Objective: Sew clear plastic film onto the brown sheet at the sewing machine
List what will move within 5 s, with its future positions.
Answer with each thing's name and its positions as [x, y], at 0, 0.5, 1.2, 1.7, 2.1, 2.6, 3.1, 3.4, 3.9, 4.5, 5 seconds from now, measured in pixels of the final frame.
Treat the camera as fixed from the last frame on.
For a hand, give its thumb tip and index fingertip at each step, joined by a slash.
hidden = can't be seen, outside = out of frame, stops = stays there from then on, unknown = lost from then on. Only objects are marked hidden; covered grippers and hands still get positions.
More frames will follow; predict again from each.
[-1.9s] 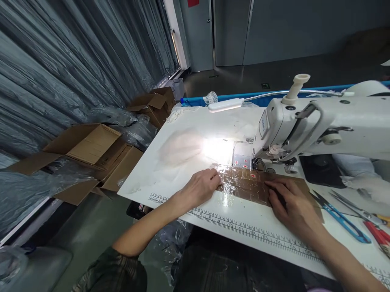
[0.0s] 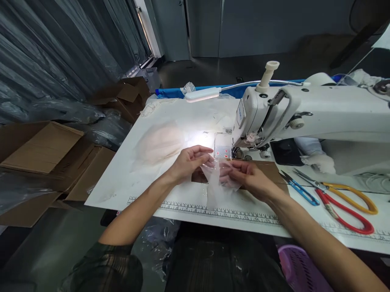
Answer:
translucent film piece: [218, 180] [218, 178] [190, 149] [200, 170] [220, 172] [222, 171] [218, 171] [212, 171] [212, 172] [216, 176] hidden
translucent film piece: hidden hidden hidden hidden hidden hidden hidden hidden hidden [189, 154] [208, 175]
left hand: [213, 160]/[214, 155] [221, 186]/[224, 166] [191, 174]/[190, 176] [196, 186]/[196, 186] [211, 156]/[209, 161] [208, 155]/[212, 152] [206, 169]/[208, 167] [171, 152]/[171, 140] [179, 153]/[179, 153] [176, 141]/[179, 157] [192, 163]/[190, 169]
right hand: [222, 171]/[216, 168] [213, 185]/[208, 173] [186, 139]/[184, 130] [189, 142]/[191, 133] [230, 186]/[219, 178] [240, 167]/[238, 165] [232, 177]/[228, 165] [219, 178]/[220, 169] [221, 175]/[219, 166] [227, 168]/[224, 155] [222, 175]/[220, 169]

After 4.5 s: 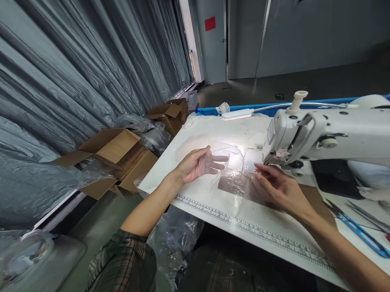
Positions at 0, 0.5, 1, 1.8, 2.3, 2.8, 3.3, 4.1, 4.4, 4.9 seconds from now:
translucent film piece: [221, 160] [235, 184] [245, 185] [243, 179] [282, 193] [273, 191] [272, 188] [286, 191] [286, 193] [271, 187]
stack of pale pink sheer pieces: [193, 149] [193, 149] [193, 149] [193, 149] [193, 149] [193, 149] [197, 140] [200, 148] stops
left hand: [211, 148]/[212, 161] [222, 169]/[219, 174] [195, 152]/[195, 150] [234, 171]/[237, 174] [230, 173]/[225, 167] [197, 173]/[202, 153] [188, 146]/[192, 142] [189, 158]/[204, 155] [208, 165]/[216, 162] [260, 182]/[258, 183]
right hand: [255, 179]/[253, 167] [249, 185]/[248, 181] [260, 181]/[259, 178] [258, 176]/[247, 177] unknown

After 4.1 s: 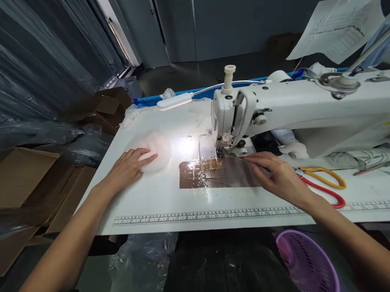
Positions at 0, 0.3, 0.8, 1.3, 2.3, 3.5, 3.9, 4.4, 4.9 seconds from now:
translucent film piece: [239, 171] [239, 172] [227, 170] [235, 220] [211, 167] [216, 174] [206, 169] [212, 169] [217, 170]
left hand: [137, 168]/[156, 158] [161, 172]/[170, 164] [218, 170]/[216, 171] [229, 200]/[233, 210] [212, 140]/[211, 142] [215, 166]/[213, 166] [209, 150]/[208, 150] [210, 176]/[209, 177] [213, 174]/[212, 175]
right hand: [251, 170]/[240, 164] [252, 180]/[246, 176] [233, 179]/[233, 183] [218, 180]/[201, 163] [227, 163]/[227, 164] [222, 172]/[223, 175] [218, 169]/[217, 166] [223, 167]/[215, 162] [226, 165]/[217, 160]

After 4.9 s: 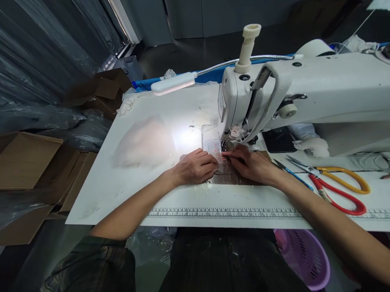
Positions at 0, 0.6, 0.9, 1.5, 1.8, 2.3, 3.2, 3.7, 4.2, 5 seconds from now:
translucent film piece: [221, 165] [218, 162] [221, 166] [222, 168] [222, 167] [221, 169] [216, 164] [219, 163] [218, 156] [217, 155]
left hand: [216, 170]/[215, 171] [216, 166]/[218, 165] [216, 172]/[218, 170] [217, 172]/[217, 170] [217, 173]/[218, 170] [216, 172]/[217, 171] [219, 179]/[217, 160] [218, 168]/[218, 156] [219, 160]/[221, 150] [218, 159]/[222, 149]
right hand: [231, 160]/[221, 154] [229, 177]/[216, 173] [232, 170]/[216, 165] [229, 165]/[219, 155] [231, 166]/[219, 158] [234, 171]/[220, 167] [234, 174]/[220, 170] [233, 174]/[220, 171] [234, 168]/[220, 162] [234, 168]/[220, 162]

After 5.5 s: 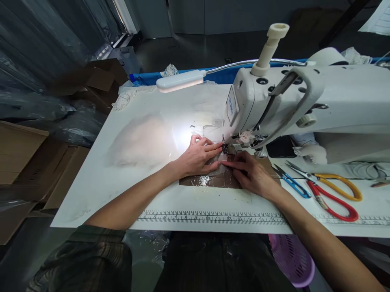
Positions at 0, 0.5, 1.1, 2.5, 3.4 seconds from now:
translucent film piece: [219, 157] [220, 156] [219, 152] [216, 147] [214, 139]
left hand: [220, 162]/[224, 152] [220, 170]/[221, 164] [219, 177]/[221, 171] [218, 168]/[222, 159] [220, 167]/[219, 152]
right hand: [235, 170]/[221, 164] [234, 171]/[222, 165] [234, 172]/[221, 162] [231, 167]/[223, 158] [248, 162]/[245, 152]

